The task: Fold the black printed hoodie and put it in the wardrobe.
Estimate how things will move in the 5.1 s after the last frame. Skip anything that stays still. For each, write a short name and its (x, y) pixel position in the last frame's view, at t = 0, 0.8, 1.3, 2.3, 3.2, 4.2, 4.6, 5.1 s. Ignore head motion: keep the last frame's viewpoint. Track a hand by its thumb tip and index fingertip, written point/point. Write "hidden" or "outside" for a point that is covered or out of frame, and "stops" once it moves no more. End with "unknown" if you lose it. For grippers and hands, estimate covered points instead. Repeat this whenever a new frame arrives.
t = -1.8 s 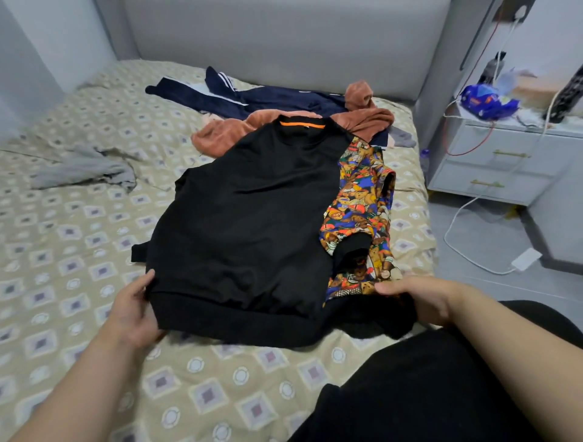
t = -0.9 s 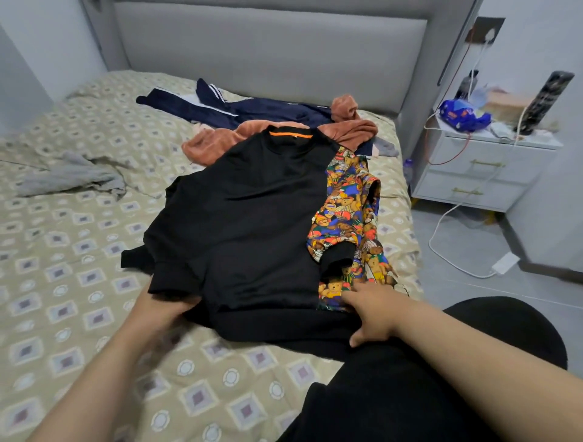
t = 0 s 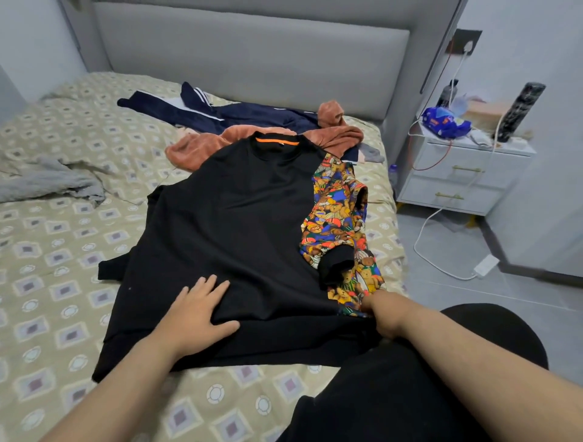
black sweatshirt with teddy bear print: (244, 242) (256, 219) (270, 215) (271, 218) (264, 223) (246, 233) stops
left hand: (244, 324)/(228, 278) (327, 259)/(317, 248) (228, 177)/(222, 168) (244, 192)/(243, 195) (246, 202)/(233, 185) (160, 196)/(159, 205) (145, 189)/(150, 187) (131, 177)/(135, 185)
right hand: (378, 324)/(368, 317) (367, 250)/(361, 250) (351, 223)/(348, 219) (369, 225)/(366, 224) (327, 219)/(329, 206) (266, 223)/(267, 211) stops

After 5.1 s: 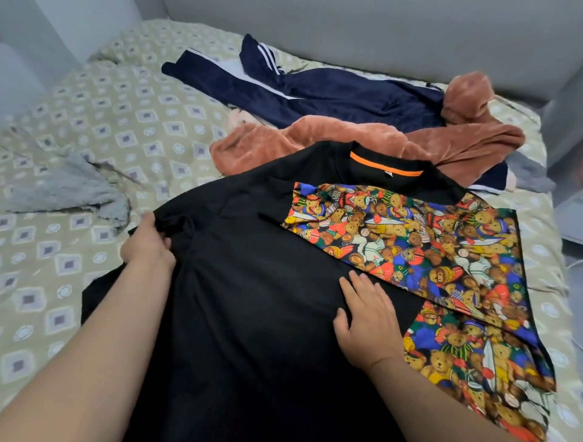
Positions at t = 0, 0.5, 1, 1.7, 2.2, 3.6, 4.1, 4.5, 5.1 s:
black sweatshirt with teddy bear print: (305, 314) (306, 312) (320, 302) (330, 301) (334, 297) (349, 296) (344, 283) stops
left hand: (151, 207)/(157, 218) (176, 169)/(151, 142) (289, 246)/(275, 245) (350, 250)/(367, 238) (349, 202)/(363, 172) (325, 256)/(311, 229) (271, 158)/(256, 149) (240, 158)/(251, 145) (281, 150)/(287, 143)
right hand: (339, 308)/(341, 278) (337, 307)/(341, 275) (340, 309)/(342, 278) (345, 305)/(349, 274) (347, 301)/(355, 269) (494, 256)/(491, 269) (483, 244)/(484, 263) (468, 243)/(465, 260) (469, 251)/(459, 250)

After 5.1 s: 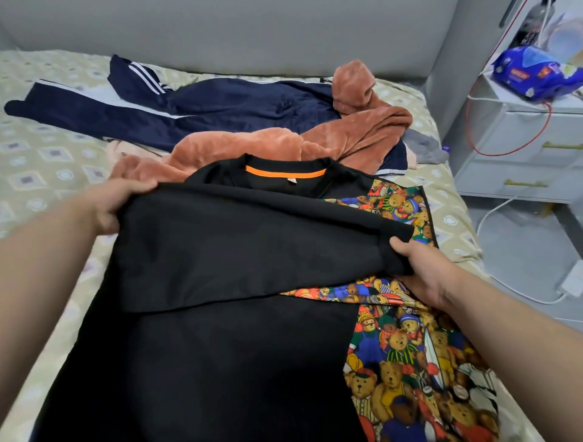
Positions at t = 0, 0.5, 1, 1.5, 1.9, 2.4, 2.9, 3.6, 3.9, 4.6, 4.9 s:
black sweatshirt with teddy bear print: (271, 308) (272, 308) (273, 306) (270, 309) (268, 309) (268, 321) (267, 387) outside outside outside outside
left hand: (160, 181)/(166, 171) (178, 236)/(168, 211) (202, 221)/(165, 190) (178, 292)/(181, 269) (234, 261)/(210, 227) (221, 297)/(199, 268) (225, 439)/(198, 390) outside outside outside outside
right hand: (387, 240)/(380, 240) (401, 233)/(387, 240) (391, 224)/(386, 243) (390, 235)/(391, 246) (393, 245)/(399, 261) (429, 294)/(432, 289) (471, 428)/(489, 418) outside outside outside outside

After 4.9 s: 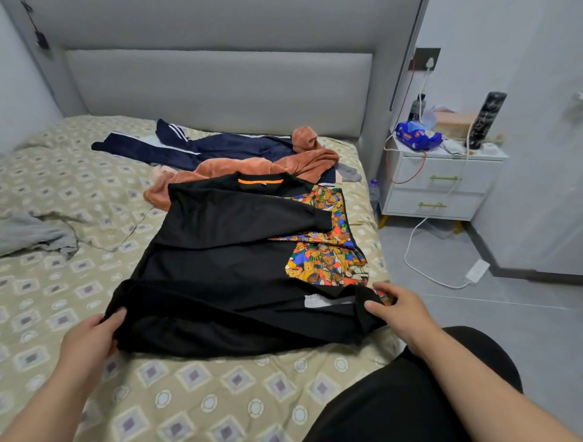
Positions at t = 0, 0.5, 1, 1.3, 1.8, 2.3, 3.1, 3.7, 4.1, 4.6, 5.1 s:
black sweatshirt with teddy bear print: (251, 262) (249, 259) (255, 253) (254, 252) (251, 254) (252, 256) (252, 248) (252, 235) (255, 213) (253, 218) (256, 221)
left hand: (124, 314)/(126, 320) (144, 306)/(142, 304) (147, 287)/(146, 295) (150, 291)/(149, 298) (158, 290)/(151, 303) (143, 289)/(141, 307) (137, 283)/(141, 293) (148, 215)/(149, 223) (163, 158)/(160, 168) (162, 236)/(152, 240) (140, 259)/(141, 258)
right hand: (364, 305)/(370, 285) (352, 322)/(342, 304) (376, 265)/(368, 278) (343, 278)/(348, 267) (355, 291)/(351, 289) (356, 276)/(365, 287) (364, 259)/(363, 266) (360, 217)/(360, 229) (352, 170)/(353, 176) (351, 240)/(353, 245) (370, 249)/(374, 248)

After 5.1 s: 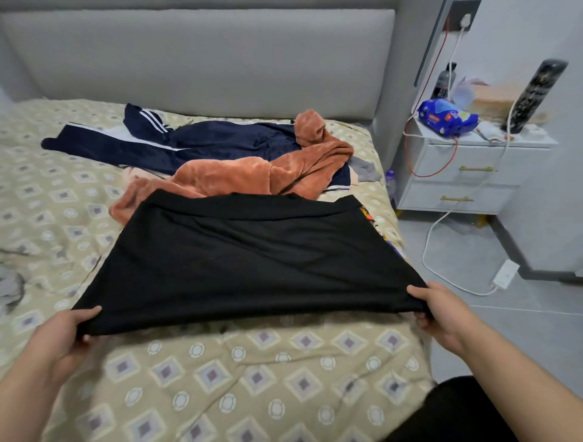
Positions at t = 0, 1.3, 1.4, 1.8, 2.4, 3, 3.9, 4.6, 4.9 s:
black sweatshirt with teddy bear print: (255, 257) (250, 320) (263, 328) (275, 344) (279, 314) (281, 317) (279, 315) (276, 308) (275, 306)
right hand: (408, 293)/(415, 294) outside outside (482, 221)/(474, 226) (409, 316)/(414, 311) (429, 317)/(421, 316) (413, 294)/(396, 295) (386, 255)/(378, 253) (377, 225)/(375, 224)

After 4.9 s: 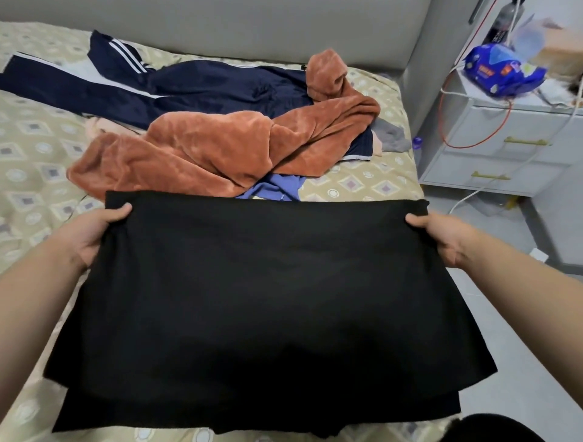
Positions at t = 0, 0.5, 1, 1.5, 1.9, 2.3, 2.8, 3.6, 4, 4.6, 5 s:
black sweatshirt with teddy bear print: (269, 308) (267, 295) (269, 305) (283, 322) (304, 328) (294, 327) (271, 318) (229, 323) (203, 319) (210, 315) (250, 348)
left hand: (133, 210)/(153, 216) (133, 242)/(149, 258) (104, 317)/(71, 317) (279, 348)/(248, 290) (360, 336)/(332, 281) (370, 306)/(369, 295) (335, 278)/(322, 277) (250, 311)/(249, 293) (134, 311)/(135, 299) (149, 325)/(128, 324) (202, 419)/(199, 390)
right hand: (405, 213)/(400, 210) (419, 274)/(408, 283) (437, 320)/(446, 331) (470, 358)/(452, 325) (523, 367)/(487, 339) (478, 378)/(457, 297) (327, 392)/(347, 372) (316, 411)/(318, 341) (268, 365)/(282, 311) (250, 366)/(281, 320) (369, 361)/(350, 352)

